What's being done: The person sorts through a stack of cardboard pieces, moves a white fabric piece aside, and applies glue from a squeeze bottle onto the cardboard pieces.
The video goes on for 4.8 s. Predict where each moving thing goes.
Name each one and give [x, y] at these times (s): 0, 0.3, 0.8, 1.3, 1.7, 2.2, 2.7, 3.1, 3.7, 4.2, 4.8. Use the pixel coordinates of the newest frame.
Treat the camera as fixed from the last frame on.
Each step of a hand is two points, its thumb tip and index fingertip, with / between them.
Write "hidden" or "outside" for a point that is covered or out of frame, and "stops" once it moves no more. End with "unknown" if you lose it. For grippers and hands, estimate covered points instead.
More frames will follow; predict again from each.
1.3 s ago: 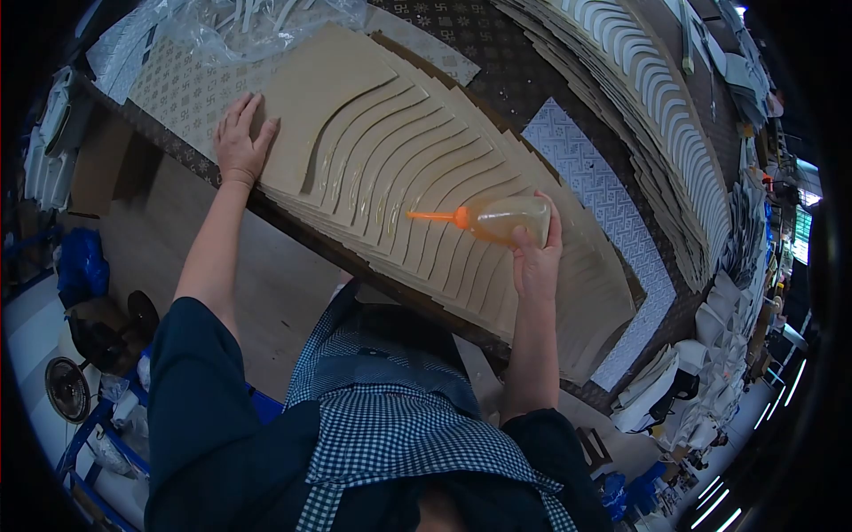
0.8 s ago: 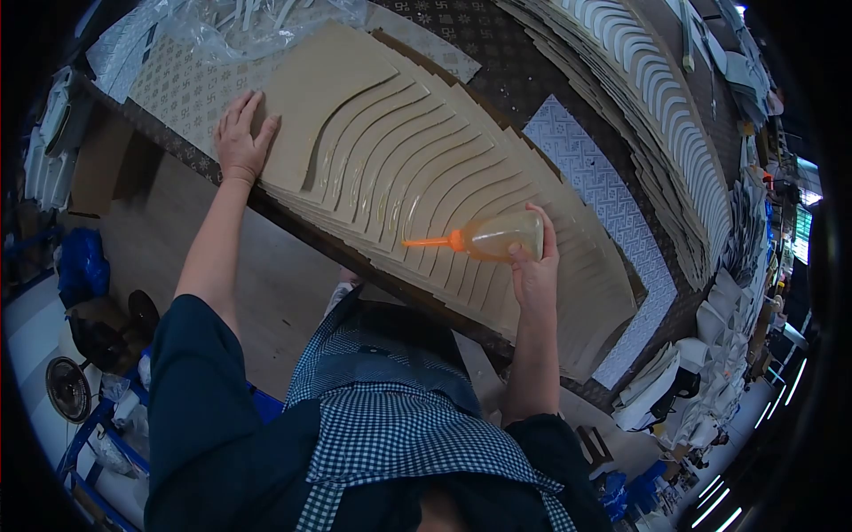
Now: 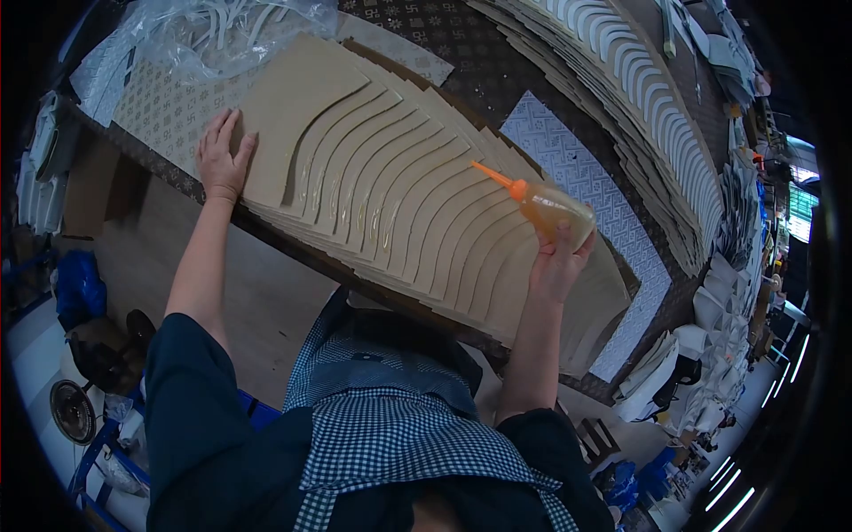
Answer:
glue squeeze bottle with orange nozzle: [549, 210] [535, 210] [509, 217] [492, 232] [488, 248] [548, 222] [552, 222] [532, 223] [509, 235] [501, 256] [551, 226]
right hand: [561, 223]/[587, 207] [550, 220]/[574, 202] [524, 225]/[550, 198] [509, 238]/[532, 201] [502, 255]/[523, 213] [562, 233]/[582, 213] [566, 232]/[586, 216] [547, 231]/[567, 210] [525, 241]/[547, 210] [515, 261]/[534, 222] [567, 239]/[586, 220]

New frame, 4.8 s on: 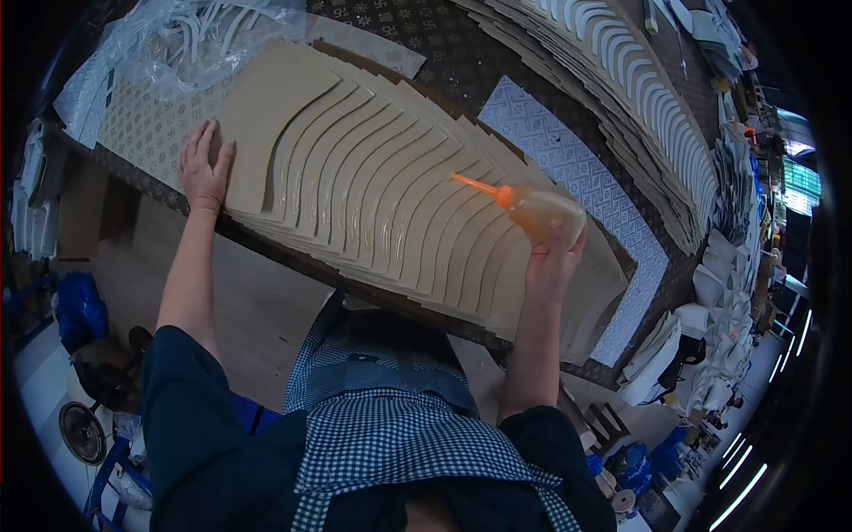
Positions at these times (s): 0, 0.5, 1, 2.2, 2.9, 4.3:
glue squeeze bottle with orange nozzle: [537, 211] [552, 217] [528, 222] [501, 256] [535, 284] [567, 221]
left hand: [228, 144]/[212, 122] [228, 144]/[213, 121] [228, 144]/[212, 122] [229, 143]/[213, 121] [223, 141]/[211, 122] [237, 223]/[237, 237]
right hand: [553, 223]/[573, 202] [567, 228]/[587, 213] [545, 229]/[564, 206] [517, 260]/[532, 221] [558, 305]/[556, 279] [576, 231]/[606, 211]

